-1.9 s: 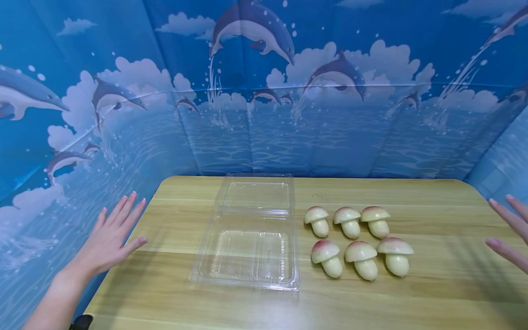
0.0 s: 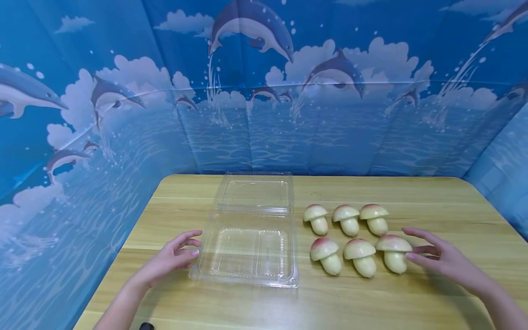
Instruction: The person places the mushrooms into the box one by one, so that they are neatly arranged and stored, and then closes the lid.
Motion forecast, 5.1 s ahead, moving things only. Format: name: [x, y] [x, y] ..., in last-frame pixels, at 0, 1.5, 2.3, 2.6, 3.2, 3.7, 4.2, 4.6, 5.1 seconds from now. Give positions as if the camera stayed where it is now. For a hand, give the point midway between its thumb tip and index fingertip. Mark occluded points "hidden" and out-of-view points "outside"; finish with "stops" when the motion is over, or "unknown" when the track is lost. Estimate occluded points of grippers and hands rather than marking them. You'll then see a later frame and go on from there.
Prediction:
cream mushroom with red-tipped cap: [394, 253] [393, 253] [395, 248] [397, 244] [387, 239] [369, 234] [352, 231] [337, 231] [314, 235]
right hand: [414, 241] [400, 244] [403, 238] [405, 234] [396, 229] [376, 224] [360, 221] [346, 222] [321, 225]

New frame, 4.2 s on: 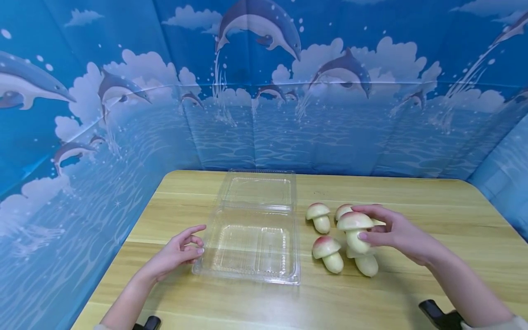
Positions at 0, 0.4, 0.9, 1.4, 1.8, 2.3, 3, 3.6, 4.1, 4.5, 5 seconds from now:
cream mushroom with red-tipped cap: [356, 230] [340, 230] [317, 233] [297, 236] [283, 237] [266, 238] [248, 241] [237, 241] [233, 237] [232, 233] [231, 231]
right hand: [363, 221] [349, 221] [324, 224] [303, 227] [289, 229] [273, 232] [254, 236] [242, 236] [241, 232] [240, 229] [238, 226]

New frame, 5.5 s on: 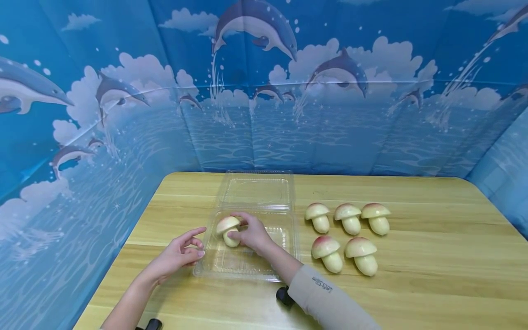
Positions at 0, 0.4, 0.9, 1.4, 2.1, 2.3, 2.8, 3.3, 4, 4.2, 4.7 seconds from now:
right hand: [237, 225] [236, 224] [241, 224] [249, 222] [276, 219] [290, 216] [335, 209] [376, 218] [390, 238] [384, 243] [374, 245]

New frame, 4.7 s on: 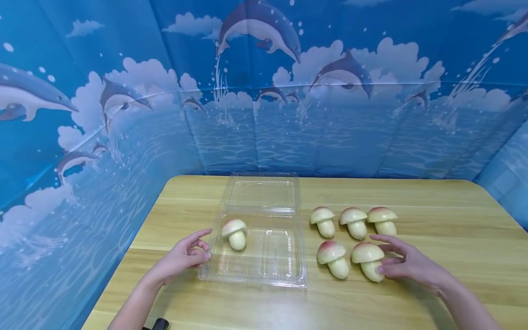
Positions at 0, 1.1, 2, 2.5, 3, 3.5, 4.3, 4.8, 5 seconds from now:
cream mushroom with red-tipped cap: [370, 260] [369, 261] [354, 273] [356, 272] [358, 270] [353, 253] [307, 240] [285, 237] [279, 237]
right hand: [381, 250] [378, 255] [368, 259] [361, 266] [364, 263] [361, 244] [314, 230] [292, 230] [286, 230]

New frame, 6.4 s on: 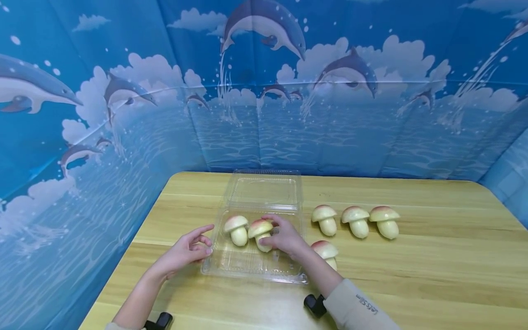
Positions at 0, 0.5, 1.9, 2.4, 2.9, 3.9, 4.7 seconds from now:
right hand: [268, 230] [269, 229] [269, 226] [273, 223] [279, 222] [322, 224] [346, 246]

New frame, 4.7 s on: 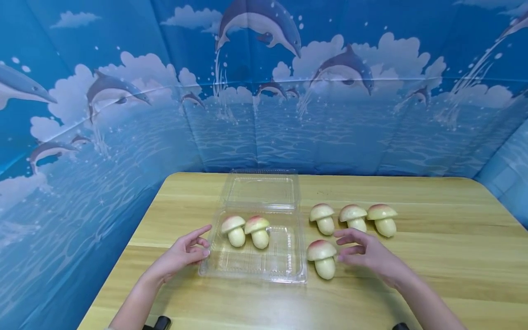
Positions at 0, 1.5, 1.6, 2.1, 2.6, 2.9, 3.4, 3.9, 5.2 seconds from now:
cream mushroom with red-tipped cap: [323, 258] [323, 257] [323, 256] [321, 257] [322, 256] [321, 253] [318, 249] [318, 247] [306, 238]
right hand: [344, 245] [332, 252] [332, 252] [331, 252] [333, 249] [333, 248] [332, 245] [332, 242] [321, 232]

